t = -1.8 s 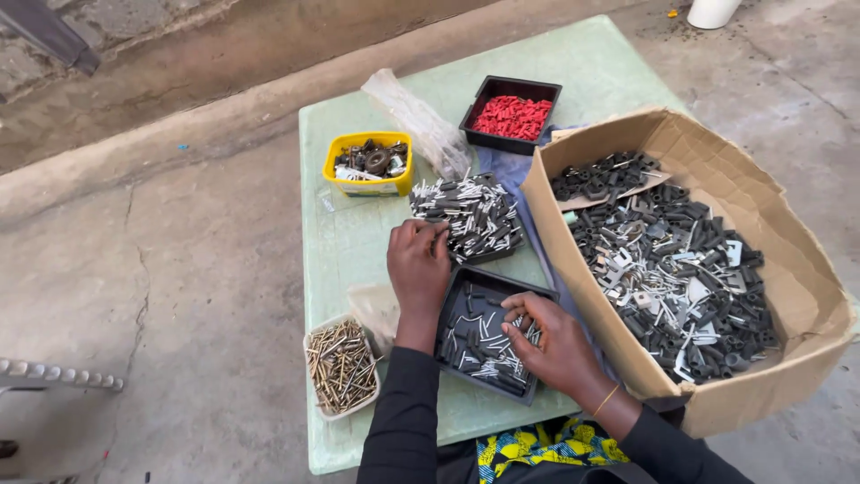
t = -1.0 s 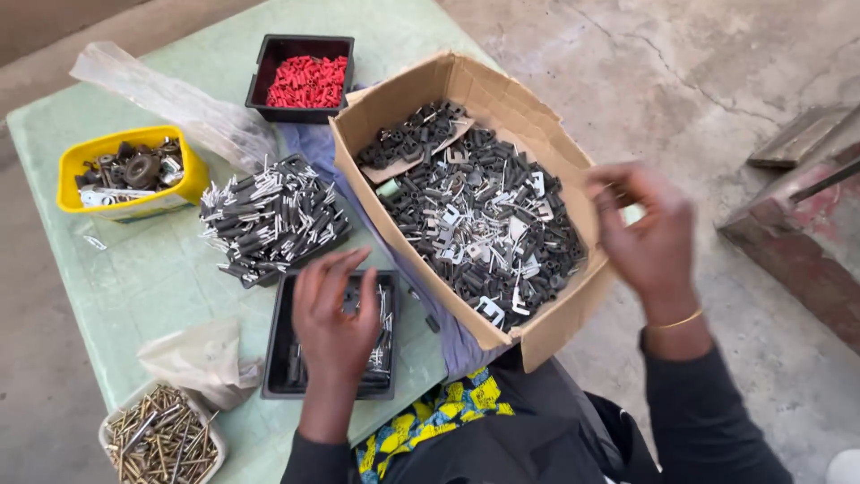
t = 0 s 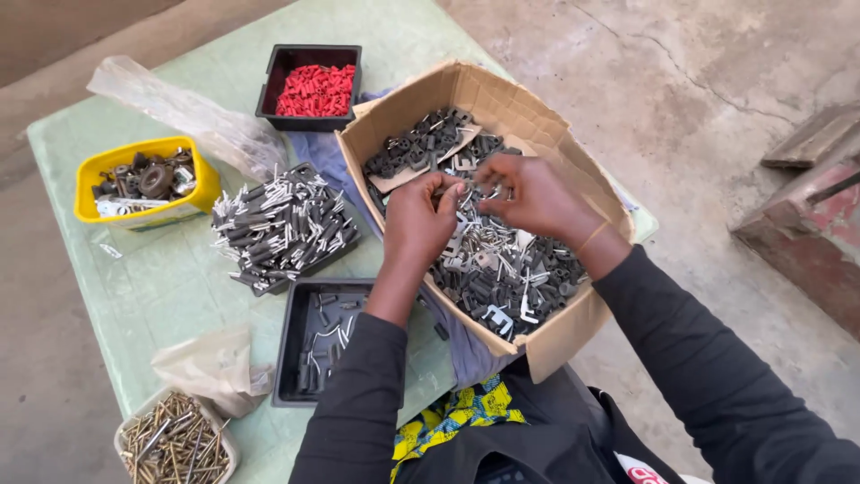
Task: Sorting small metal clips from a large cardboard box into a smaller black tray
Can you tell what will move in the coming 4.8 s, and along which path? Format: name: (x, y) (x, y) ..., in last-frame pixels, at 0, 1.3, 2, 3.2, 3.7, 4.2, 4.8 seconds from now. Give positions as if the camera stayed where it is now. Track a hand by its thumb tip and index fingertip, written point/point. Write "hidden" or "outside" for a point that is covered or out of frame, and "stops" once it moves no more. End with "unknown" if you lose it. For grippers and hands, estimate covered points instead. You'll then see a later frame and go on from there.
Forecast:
bunch of small silver metal pins: (454, 190) (462, 215) (464, 203) (469, 202) (472, 213) (463, 187) (456, 188)
left hand: (457, 188)/(465, 186) (460, 229)/(464, 212) (460, 207)/(469, 216) (463, 207)/(468, 211) (471, 218)/(478, 221) (461, 199)/(469, 190) (453, 197)/(460, 195)
right hand: (480, 208)/(477, 187) (500, 240)/(501, 233) (503, 226)/(504, 227) (495, 208)/(486, 196) (478, 209)/(475, 203) (491, 204)/(486, 185) (503, 234)/(506, 231)

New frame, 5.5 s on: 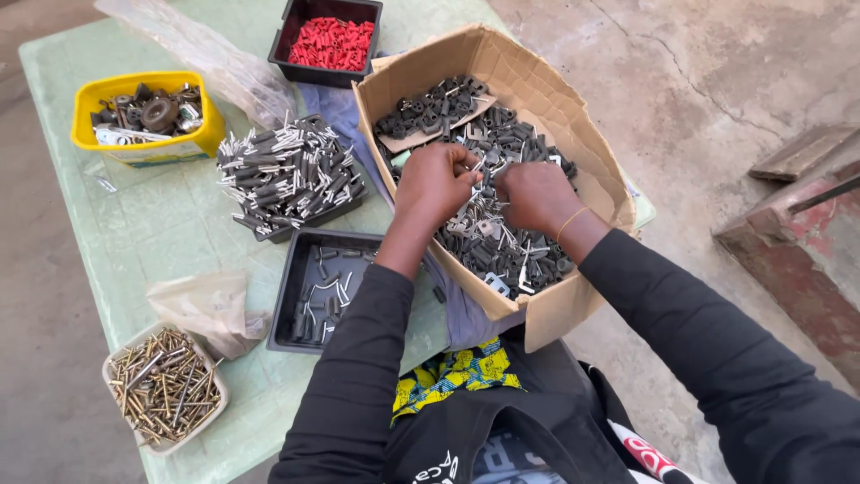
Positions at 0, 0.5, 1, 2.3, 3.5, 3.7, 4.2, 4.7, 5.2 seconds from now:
right hand: (506, 209)/(507, 202) (501, 181)/(494, 171) (488, 174)/(488, 161) (510, 199)/(514, 202) (494, 216)/(494, 207) (492, 190)/(491, 185) (489, 215)/(488, 211) (507, 194)/(495, 192) (486, 215)/(483, 201)

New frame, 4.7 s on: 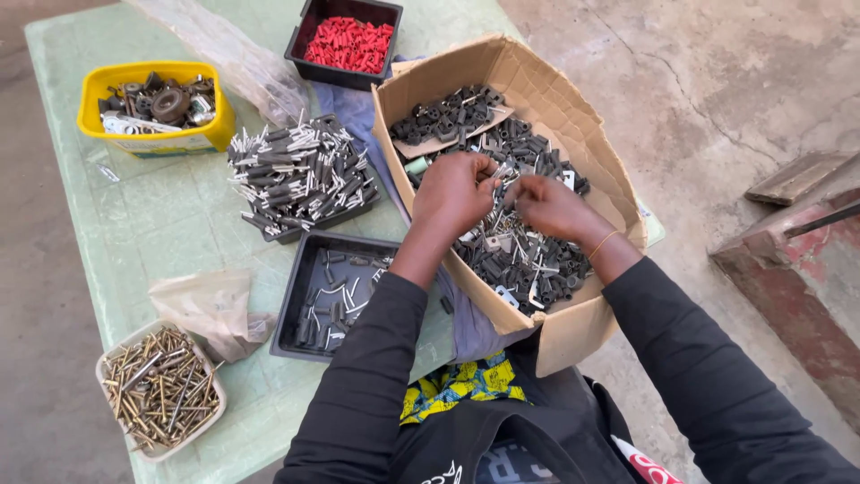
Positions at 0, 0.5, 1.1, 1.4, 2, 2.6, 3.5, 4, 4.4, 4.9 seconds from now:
right hand: (520, 207)/(508, 204) (498, 227)/(496, 212) (522, 197)/(520, 194) (525, 183)/(523, 171) (512, 241)/(520, 234) (522, 232)/(522, 226) (515, 236)/(515, 227) (519, 235)/(520, 235) (528, 260)/(518, 252) (528, 270)/(514, 257)

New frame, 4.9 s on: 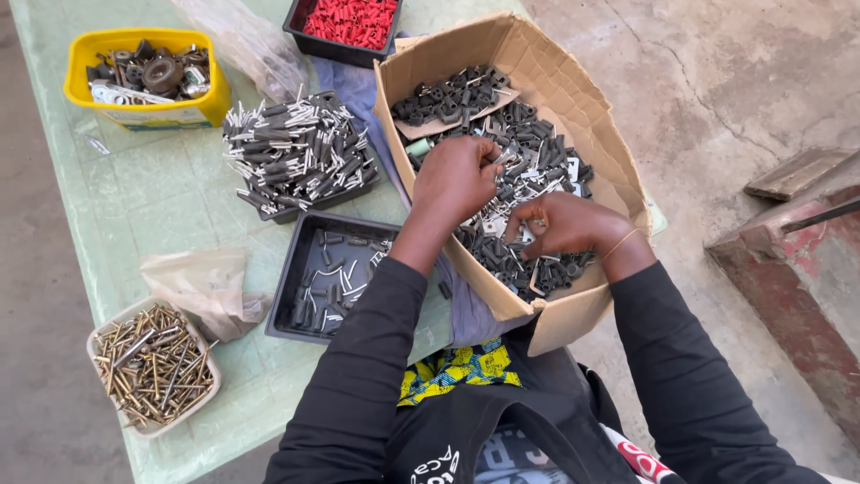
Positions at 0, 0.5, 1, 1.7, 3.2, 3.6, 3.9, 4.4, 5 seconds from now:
small handful of silver metal pins: hidden (513, 216) (553, 189) hidden hidden hidden hidden (527, 200) (552, 198)
right hand: (528, 257)/(514, 244) (511, 220)/(509, 215) (544, 161)/(542, 174) (523, 246)/(527, 246) (521, 246)/(517, 224) (512, 240)/(519, 225) (517, 224)/(520, 222) (524, 198)/(524, 194) (539, 178)/(536, 181)

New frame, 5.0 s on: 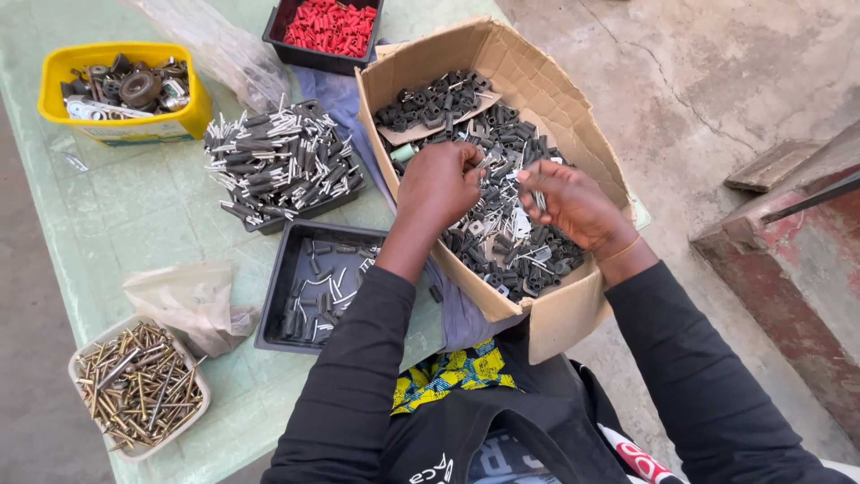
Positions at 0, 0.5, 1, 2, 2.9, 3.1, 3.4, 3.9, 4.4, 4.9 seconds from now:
bunch of small silver metal pins: (484, 163) (482, 165) (484, 164) (296, 263) hidden hidden hidden hidden hidden hidden
small handful of silver metal pins: (536, 198) (537, 218) (539, 237) (377, 249) hidden hidden hidden hidden hidden hidden
left hand: (476, 174)/(478, 172) (475, 176)/(478, 175) (477, 173)/(478, 176) (298, 277)/(301, 266) (298, 316)/(303, 291) (305, 316)/(308, 289) (308, 319)/(303, 285) (322, 314)/(316, 285) (316, 301)/(314, 284) (315, 299)/(313, 284)
right hand: (523, 178)/(520, 182) (534, 266)/(534, 253) (522, 251)/(527, 251) (388, 263)/(362, 245) (337, 294)/(336, 283) (339, 292)/(339, 283) (327, 300)/(318, 282) (330, 306)/(328, 294) (329, 287)/(318, 277) (321, 278)/(317, 267)

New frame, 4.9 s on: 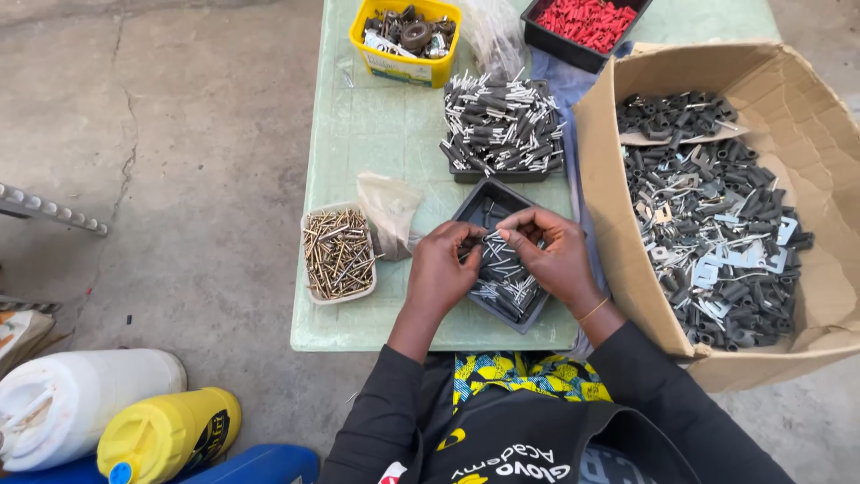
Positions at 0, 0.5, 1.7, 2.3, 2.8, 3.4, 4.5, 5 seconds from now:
right hand: (498, 231)/(500, 220) (499, 249)/(496, 237) (502, 236)/(496, 229) (505, 237)/(498, 225) (519, 229)/(506, 222) (515, 226)/(512, 225) (510, 239)/(503, 234) (502, 236)/(505, 223)

